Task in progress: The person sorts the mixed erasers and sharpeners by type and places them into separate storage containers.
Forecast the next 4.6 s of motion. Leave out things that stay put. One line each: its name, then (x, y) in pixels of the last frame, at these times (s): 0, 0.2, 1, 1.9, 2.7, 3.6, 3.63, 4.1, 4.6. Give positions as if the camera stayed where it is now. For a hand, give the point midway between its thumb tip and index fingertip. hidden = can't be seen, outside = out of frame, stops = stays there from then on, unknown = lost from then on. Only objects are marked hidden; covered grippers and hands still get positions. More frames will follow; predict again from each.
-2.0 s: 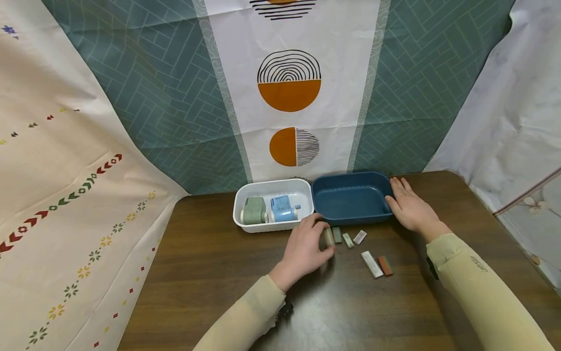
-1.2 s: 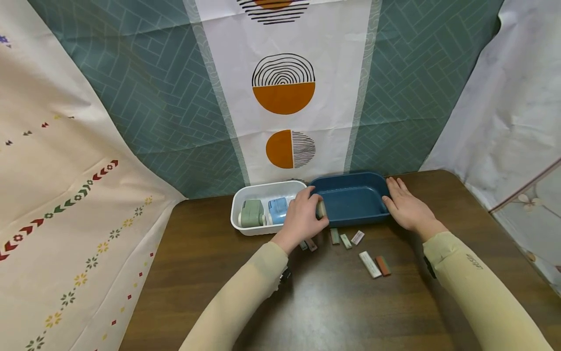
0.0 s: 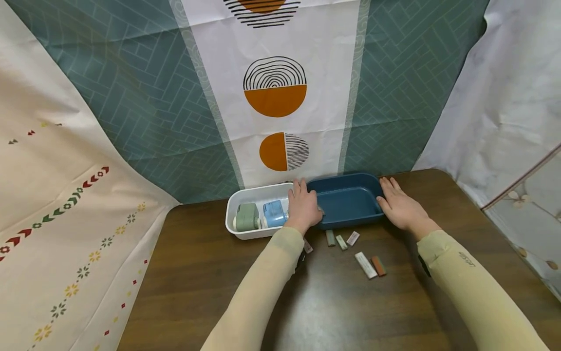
left hand: (315, 203) (314, 200) (316, 197) (299, 233) (293, 248) (293, 250) (293, 250) (295, 252) (299, 247)

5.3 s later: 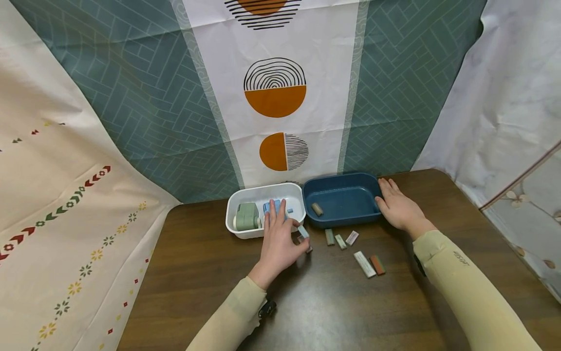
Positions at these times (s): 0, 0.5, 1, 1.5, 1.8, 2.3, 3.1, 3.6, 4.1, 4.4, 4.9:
light blue eraser: (303, 232) (305, 227) (315, 213) (322, 206) (321, 205) (324, 203) (331, 207) stops
left hand: (300, 235) (302, 230) (313, 214) (320, 206) (319, 205) (323, 202) (317, 196) (316, 195) (313, 203) (312, 212) (309, 229)

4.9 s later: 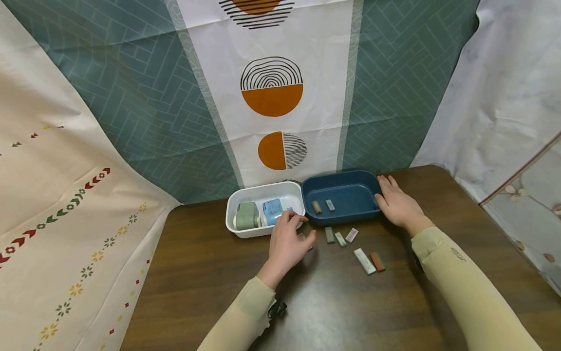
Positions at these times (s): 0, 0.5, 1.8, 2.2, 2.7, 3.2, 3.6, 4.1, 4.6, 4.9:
pink eraser: (306, 244) (306, 244) (307, 243) (307, 244) (309, 240) (312, 234) (314, 229) (314, 221) (314, 216) (316, 211)
left hand: (308, 227) (304, 239) (304, 247) (304, 249) (306, 245) (311, 238) (312, 232) (313, 223) (313, 217) (315, 212)

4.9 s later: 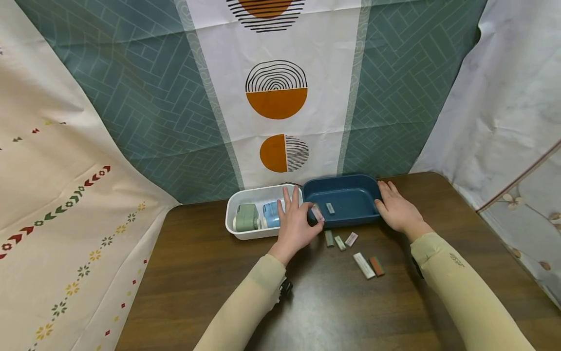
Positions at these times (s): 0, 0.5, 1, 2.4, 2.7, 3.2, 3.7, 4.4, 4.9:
pink eraser: (317, 214) (324, 205) (333, 200) (333, 207) stops
left hand: (316, 214) (323, 207) (331, 200) (328, 192) (325, 196) (328, 201) (332, 204) (342, 218) (337, 233)

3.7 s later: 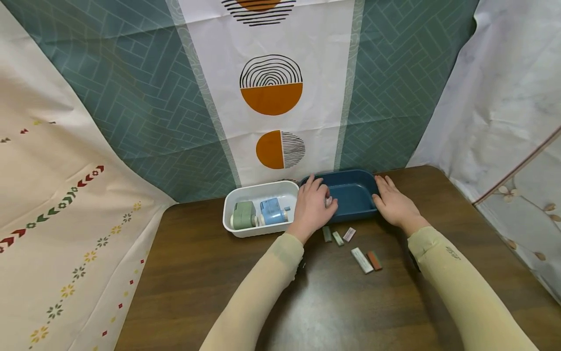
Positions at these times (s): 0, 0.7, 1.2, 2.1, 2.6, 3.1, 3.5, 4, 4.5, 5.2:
left hand: (329, 200) (340, 214) (335, 229) (324, 236) (326, 238) (326, 237) (325, 238) (326, 239) (330, 242) (325, 233)

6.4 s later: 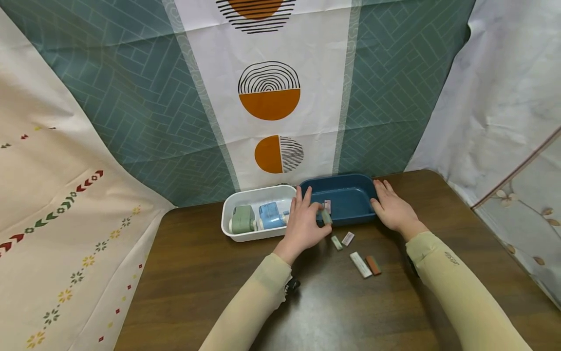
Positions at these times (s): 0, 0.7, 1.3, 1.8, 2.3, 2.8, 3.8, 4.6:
olive green eraser: (326, 217) (324, 209) (346, 211) stops
left hand: (324, 218) (324, 208) (335, 200) (330, 199) (329, 199) (330, 200) (335, 203) (331, 210)

